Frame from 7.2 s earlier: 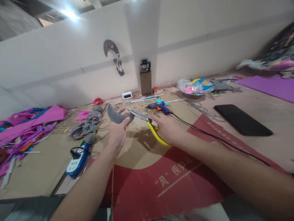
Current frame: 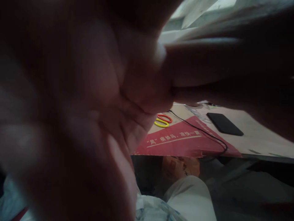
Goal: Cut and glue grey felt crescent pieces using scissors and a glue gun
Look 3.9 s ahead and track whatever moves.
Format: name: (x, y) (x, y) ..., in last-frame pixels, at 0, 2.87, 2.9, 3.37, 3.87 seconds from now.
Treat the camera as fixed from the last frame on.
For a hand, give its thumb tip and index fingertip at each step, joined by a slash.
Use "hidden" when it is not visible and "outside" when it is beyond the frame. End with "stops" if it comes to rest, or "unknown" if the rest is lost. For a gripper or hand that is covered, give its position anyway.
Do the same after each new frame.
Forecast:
grey felt crescent: hidden (144, 108) (144, 108) (142, 109) (146, 101)

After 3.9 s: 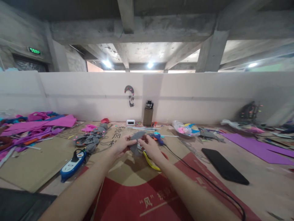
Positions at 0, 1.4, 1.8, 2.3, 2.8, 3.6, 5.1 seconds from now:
left hand: (138, 141)/(137, 140) (141, 143)/(140, 143) (137, 143)/(138, 142) (139, 144)/(138, 144) (138, 144)/(138, 144) (136, 136)/(136, 135) (140, 141)/(138, 145)
right hand: (139, 140)/(139, 139) (142, 143)/(140, 144) (149, 136)/(148, 138) (143, 142)/(141, 144) (143, 141)/(141, 145) (143, 138)/(142, 141) (142, 143)/(142, 146)

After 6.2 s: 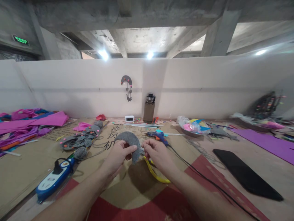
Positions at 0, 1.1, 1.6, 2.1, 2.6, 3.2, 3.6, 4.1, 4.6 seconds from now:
grey felt crescent: (132, 140) (138, 146) (140, 148) (140, 146) (137, 142) (137, 139) (126, 152) (133, 157) (134, 158)
left hand: (138, 146)/(137, 147) (143, 158)/(144, 155) (143, 154)/(142, 154) (144, 159)/(144, 153) (140, 151)/(137, 148) (139, 146)/(136, 146) (129, 145)/(132, 143) (131, 151)/(138, 149) (132, 151)/(138, 149)
right hand: (144, 145)/(144, 148) (142, 146)/(143, 142) (149, 140)/(149, 141) (144, 149)/(141, 148) (141, 146)/(144, 150) (139, 145)/(144, 150) (144, 144)/(148, 147) (140, 144)/(142, 149) (141, 141)/(143, 149)

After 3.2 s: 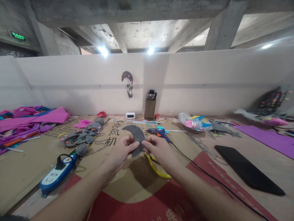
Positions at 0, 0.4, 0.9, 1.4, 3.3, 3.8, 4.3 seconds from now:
grey felt crescent: (138, 136) (127, 148) (134, 153) (135, 154) (129, 150) stops
left hand: (140, 142)/(137, 142) (130, 141)/(134, 139) (133, 147)/(139, 145) (133, 147)/(140, 145) (137, 147)/(132, 143) stops
right hand: (141, 141)/(145, 146) (146, 140)/(149, 143) (142, 140)/(143, 146) (143, 138)/(144, 145) (135, 156)/(133, 153) stops

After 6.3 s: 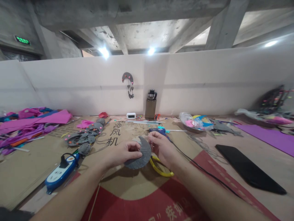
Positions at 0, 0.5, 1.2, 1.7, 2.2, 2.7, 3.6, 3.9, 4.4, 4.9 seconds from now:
grey felt crescent: (144, 156) (143, 151) (140, 147) (139, 143) (138, 142) (137, 141) (138, 144) (139, 144) (137, 145) (136, 153)
left hand: (144, 155)/(142, 156) (142, 149)/(139, 150) (141, 145)/(138, 142) (139, 144)/(137, 143) (141, 142)/(138, 144) (139, 140)/(134, 144) (140, 141)/(136, 146) (141, 143)/(135, 147) (139, 139)/(138, 144) (141, 142)/(144, 149)
right hand: (147, 136)/(152, 140) (152, 130)/(155, 140) (150, 134)/(152, 140) (144, 141)/(144, 143) (143, 143)/(141, 144) (144, 141)/(142, 143) (143, 142)/(145, 145) (146, 144)/(147, 147) (147, 137)/(148, 141) (145, 139)/(143, 143)

